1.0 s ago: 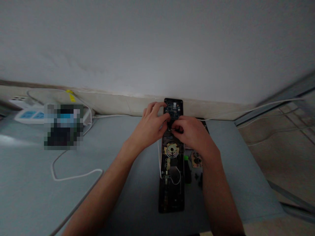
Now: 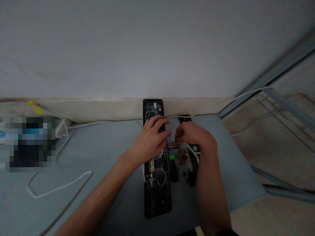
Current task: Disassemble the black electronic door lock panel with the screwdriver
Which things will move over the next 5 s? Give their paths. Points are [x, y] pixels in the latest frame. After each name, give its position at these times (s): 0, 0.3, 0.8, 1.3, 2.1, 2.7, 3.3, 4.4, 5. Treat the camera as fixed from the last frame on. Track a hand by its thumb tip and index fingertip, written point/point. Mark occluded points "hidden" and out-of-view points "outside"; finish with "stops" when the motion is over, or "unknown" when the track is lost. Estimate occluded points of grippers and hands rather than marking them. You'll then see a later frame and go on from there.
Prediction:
green and black screwdriver: [172, 163] [172, 163] [172, 163] [172, 163] [172, 163] [174, 162] [153, 140] [163, 113] [181, 100]
left hand: [165, 137]/[170, 137] [167, 139]/[171, 140] [167, 141]/[172, 142] [167, 140]/[171, 140] [168, 139]/[172, 138] [158, 132]/[163, 131] [151, 132]/[159, 121] [144, 122]/[141, 120] [144, 126]/[142, 123]
right hand: [179, 140]/[176, 141] [180, 141]/[177, 141] [179, 139]/[176, 136] [169, 139]/[168, 134] [170, 139]/[169, 134] [164, 139]/[166, 135] [155, 98]/[159, 114] [167, 115]/[171, 110] [188, 98]/[205, 88]

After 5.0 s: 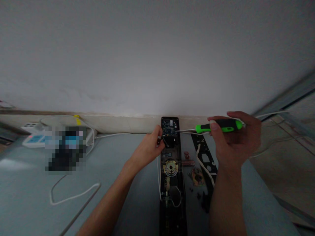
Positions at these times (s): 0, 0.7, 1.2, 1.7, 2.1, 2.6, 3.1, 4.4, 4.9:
green and black screwdriver: [209, 128] [199, 134] [191, 134] [188, 130] [187, 118] [186, 120] [171, 120] [169, 119] [167, 117]
left hand: [162, 141]/[162, 138] [154, 144]/[159, 140] [153, 146]/[157, 142] [153, 146]/[157, 141] [154, 136]/[155, 133] [155, 127]/[156, 122] [167, 142]/[170, 133] stops
right hand: [210, 123]/[226, 117] [197, 130]/[209, 120] [191, 132]/[203, 120] [190, 131]/[204, 117] [186, 127]/[194, 116] [184, 128]/[191, 117] [179, 126]/[184, 115] [175, 125]/[177, 111] [175, 122]/[174, 110]

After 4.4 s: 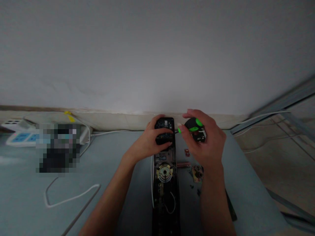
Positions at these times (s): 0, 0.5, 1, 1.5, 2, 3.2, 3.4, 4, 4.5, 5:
green and black screwdriver: [188, 128] [185, 124] [188, 124] [190, 123] [191, 124] [190, 124] [192, 124] [190, 124] [190, 125] [202, 126]
right hand: [181, 126]/[186, 112] [181, 123]/[182, 110] [182, 126]/[186, 107] [185, 125]/[191, 106] [185, 124]/[191, 109] [183, 125]/[191, 111] [187, 121]/[195, 111] [183, 125]/[190, 108] [184, 123]/[192, 109] [197, 125]/[214, 112]

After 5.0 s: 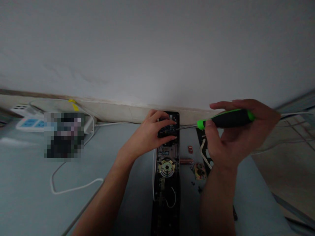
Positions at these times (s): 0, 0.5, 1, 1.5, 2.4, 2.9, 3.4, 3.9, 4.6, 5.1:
green and black screwdriver: [214, 122] [226, 125] [229, 144] [235, 153] [229, 155] [200, 120] [169, 113] [173, 114] [164, 119] [174, 120]
tiny screw: [176, 128] [174, 132] [186, 149] hidden hidden hidden hidden hidden hidden hidden
left hand: [174, 137]/[177, 125] [172, 135]/[175, 135] [184, 150]/[186, 152] [193, 151]/[195, 154] [187, 154]/[189, 153] [159, 135]/[164, 122] [159, 137]/[164, 123] [160, 136]/[163, 122] [160, 137]/[163, 124] [160, 138]/[164, 125]
right hand: [208, 121]/[231, 106] [221, 121]/[248, 112] [225, 142]/[227, 126] [232, 150]/[232, 139] [224, 155]/[225, 141] [194, 117]/[216, 94] [166, 114]/[170, 96] [164, 112]/[175, 98] [161, 122]/[158, 109] [173, 121]/[171, 107]

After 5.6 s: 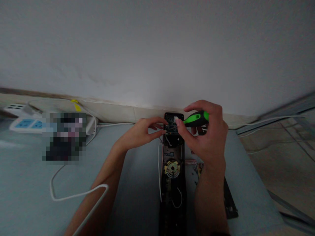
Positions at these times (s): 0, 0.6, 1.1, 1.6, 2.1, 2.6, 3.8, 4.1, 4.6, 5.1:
right hand: [181, 121]/[188, 109] [184, 123]/[188, 107] [181, 122]/[188, 104] [181, 121]/[188, 104] [181, 122]/[185, 103] [181, 125]/[184, 104] [177, 122]/[182, 108] [181, 126]/[186, 105] [178, 124]/[186, 107] [180, 126]/[180, 111]

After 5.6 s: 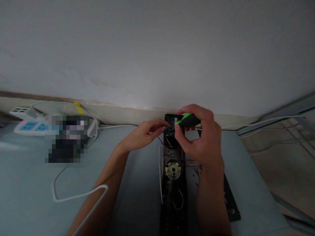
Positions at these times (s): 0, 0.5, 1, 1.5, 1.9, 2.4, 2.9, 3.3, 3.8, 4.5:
green and black screwdriver: [183, 123] [184, 123] [185, 124] [189, 122] [205, 124] [211, 127] [230, 147] [240, 166] [250, 170] [239, 163]
tiny screw: hidden hidden hidden hidden [170, 133] [170, 135] [183, 151] hidden hidden hidden
left hand: [166, 129]/[171, 129] [165, 130]/[171, 128] [165, 130]/[171, 128] [164, 132]/[170, 125] [171, 138]/[174, 128] [169, 138]/[171, 139] [179, 152]/[183, 155] [196, 160]/[194, 164] unknown
right hand: [178, 126]/[181, 110] [180, 123]/[184, 112] [183, 125]/[186, 106] [186, 126]/[193, 103] [198, 125]/[224, 102] [205, 127]/[229, 107] [224, 147]/[237, 125] [238, 164]/[231, 146] [249, 168]/[243, 151] [238, 163]/[232, 146]

